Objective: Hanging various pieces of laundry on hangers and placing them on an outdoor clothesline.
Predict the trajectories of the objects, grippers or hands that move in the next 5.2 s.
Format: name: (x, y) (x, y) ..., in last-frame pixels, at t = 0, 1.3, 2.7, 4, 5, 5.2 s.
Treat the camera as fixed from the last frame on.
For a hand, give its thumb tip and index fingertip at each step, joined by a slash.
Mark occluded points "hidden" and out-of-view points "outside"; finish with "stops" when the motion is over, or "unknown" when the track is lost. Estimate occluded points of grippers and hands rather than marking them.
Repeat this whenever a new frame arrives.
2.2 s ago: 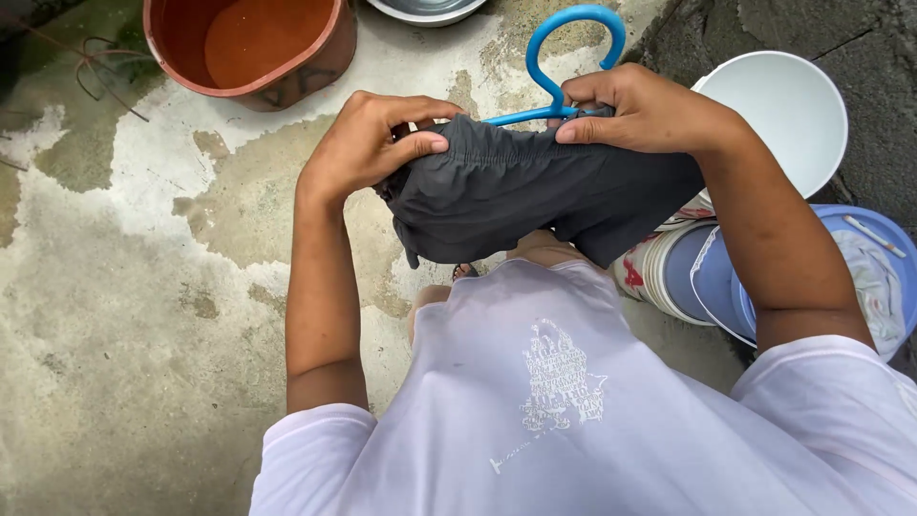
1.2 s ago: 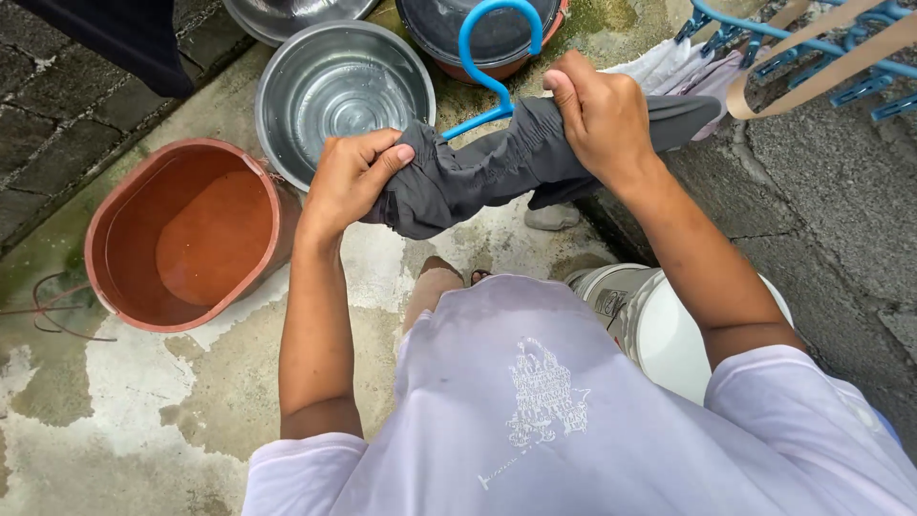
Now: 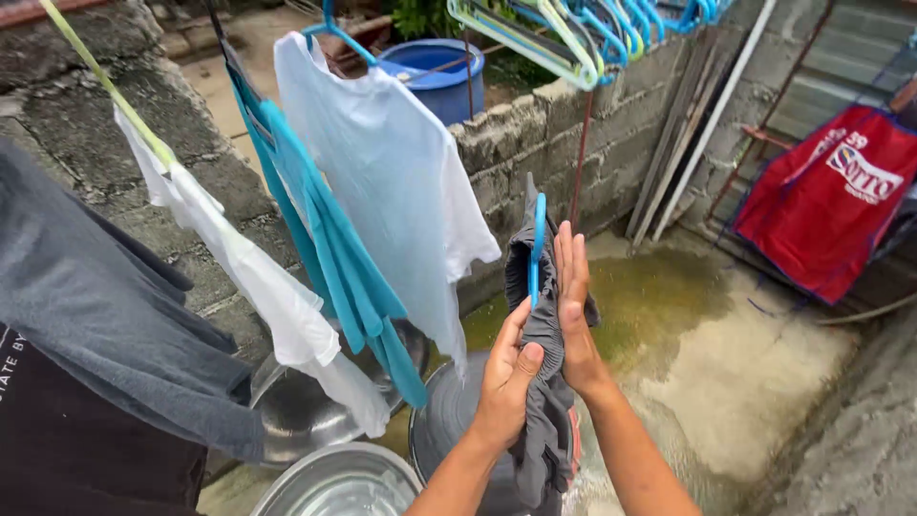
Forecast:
dark gray shorts: (545, 351) (492, 186) hidden hidden hidden hidden
blue plastic hanger: (536, 258) (429, 94) hidden hidden hidden hidden
left hand: (540, 341)/(538, 298) (446, 416)/(431, 400) unknown
right hand: (575, 303)/(582, 230) (436, 383)/(423, 382) unknown

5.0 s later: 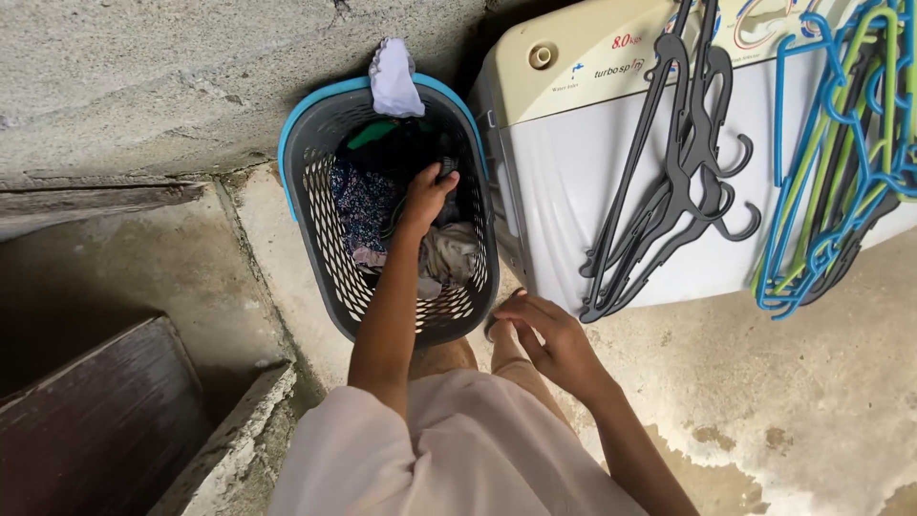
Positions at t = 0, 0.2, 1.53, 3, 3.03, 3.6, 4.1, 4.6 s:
black shorts with white trim: (430, 151) (414, 223) outside outside outside outside outside outside
left hand: (457, 175)/(448, 181) (393, 206)/(388, 186) (624, 375)/(624, 351) unknown
right hand: (518, 326)/(500, 311) (507, 305)/(487, 291) outside outside outside outside outside outside

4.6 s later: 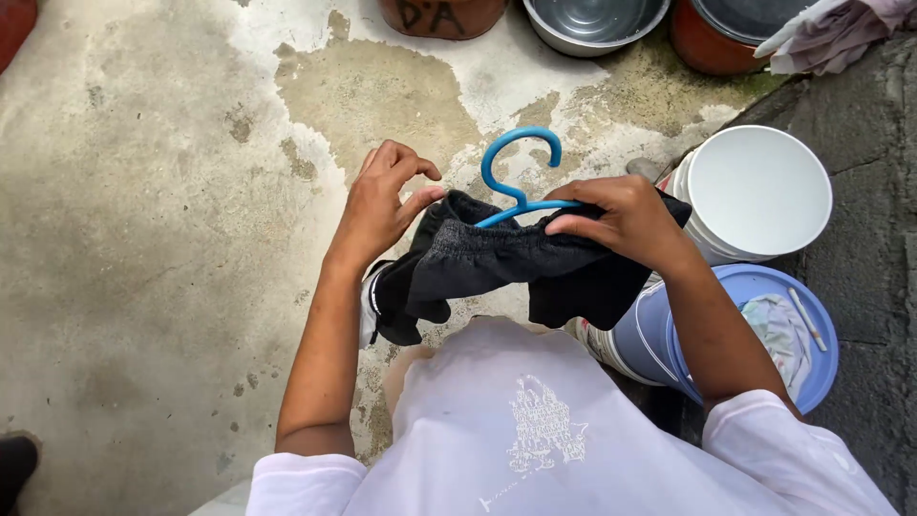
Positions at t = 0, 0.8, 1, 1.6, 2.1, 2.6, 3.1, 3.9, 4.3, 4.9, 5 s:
black shorts with white trim: (516, 261) outside outside outside outside outside outside hidden hidden hidden hidden
blue plastic hanger: (521, 205) outside outside outside outside outside hidden hidden hidden hidden hidden
left hand: (425, 184)/(413, 179) outside outside outside outside outside outside outside (554, 37)/(538, 34) (496, 241)/(480, 250) (505, 284)/(490, 294)
right hand: (551, 238)/(547, 203) outside outside outside outside outside outside outside outside (440, 202)/(449, 216) (448, 250)/(458, 263)

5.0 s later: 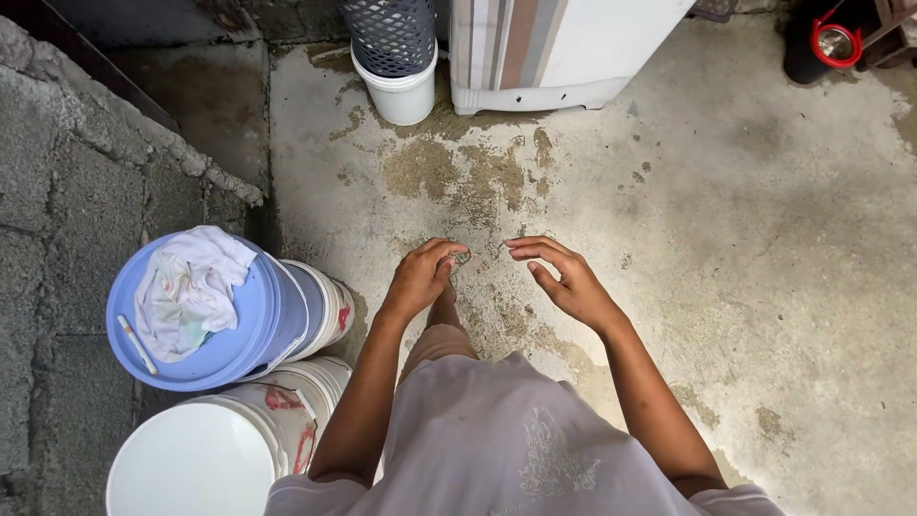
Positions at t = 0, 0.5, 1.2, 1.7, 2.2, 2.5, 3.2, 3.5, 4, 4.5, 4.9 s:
left hand: (451, 260)/(464, 244) (372, 39)/(380, 25) outside outside outside outside (383, 14)/(390, 2) outside outside outside outside
right hand: (526, 265)/(511, 254) (433, 33)/(415, 17) outside outside outside outside outside outside outside outside outside

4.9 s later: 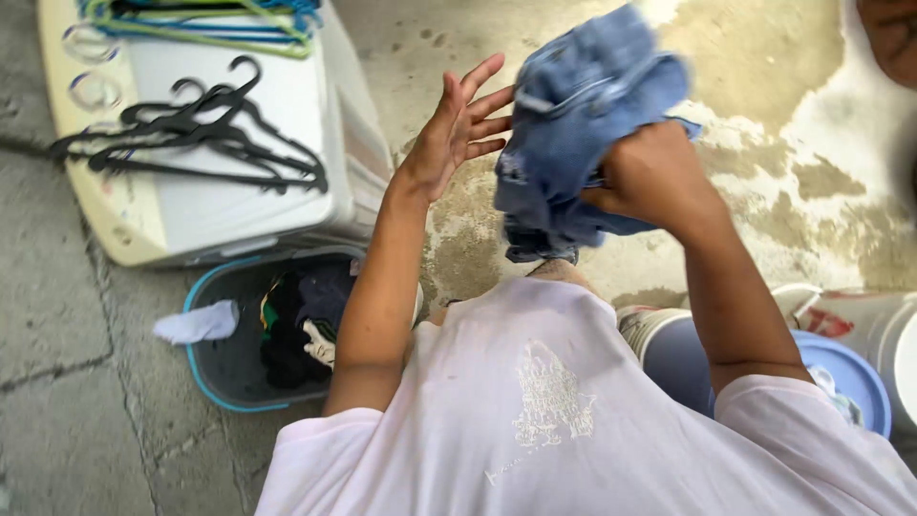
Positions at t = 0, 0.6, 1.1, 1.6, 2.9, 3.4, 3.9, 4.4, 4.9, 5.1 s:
ripped blue jeans: (587, 129) (776, 82) outside outside outside outside outside outside hidden hidden
left hand: (465, 94)/(494, 66) outside outside outside outside outside outside outside unknown
right hand: (582, 199)/(599, 168) (794, 151)/(793, 143) outside outside outside outside outside outside unknown

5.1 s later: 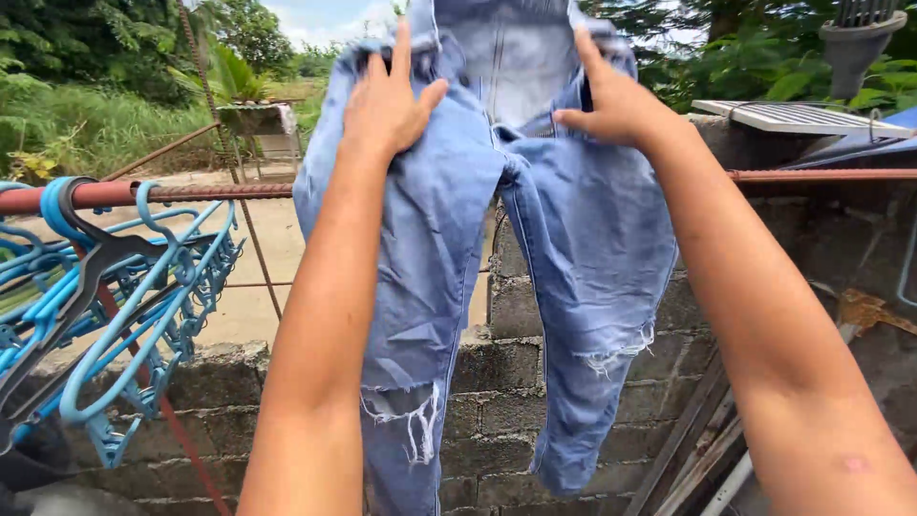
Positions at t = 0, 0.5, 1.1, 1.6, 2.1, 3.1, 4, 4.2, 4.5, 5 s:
ripped blue jeans: (502, 201) (513, 285) (451, 399) hidden hidden hidden hidden hidden hidden hidden
left hand: (442, 83)/(392, 23) (462, 254)/(442, 203) outside outside outside unknown
right hand: (565, 106)/(600, 43) (526, 266)/(541, 215) outside outside outside unknown

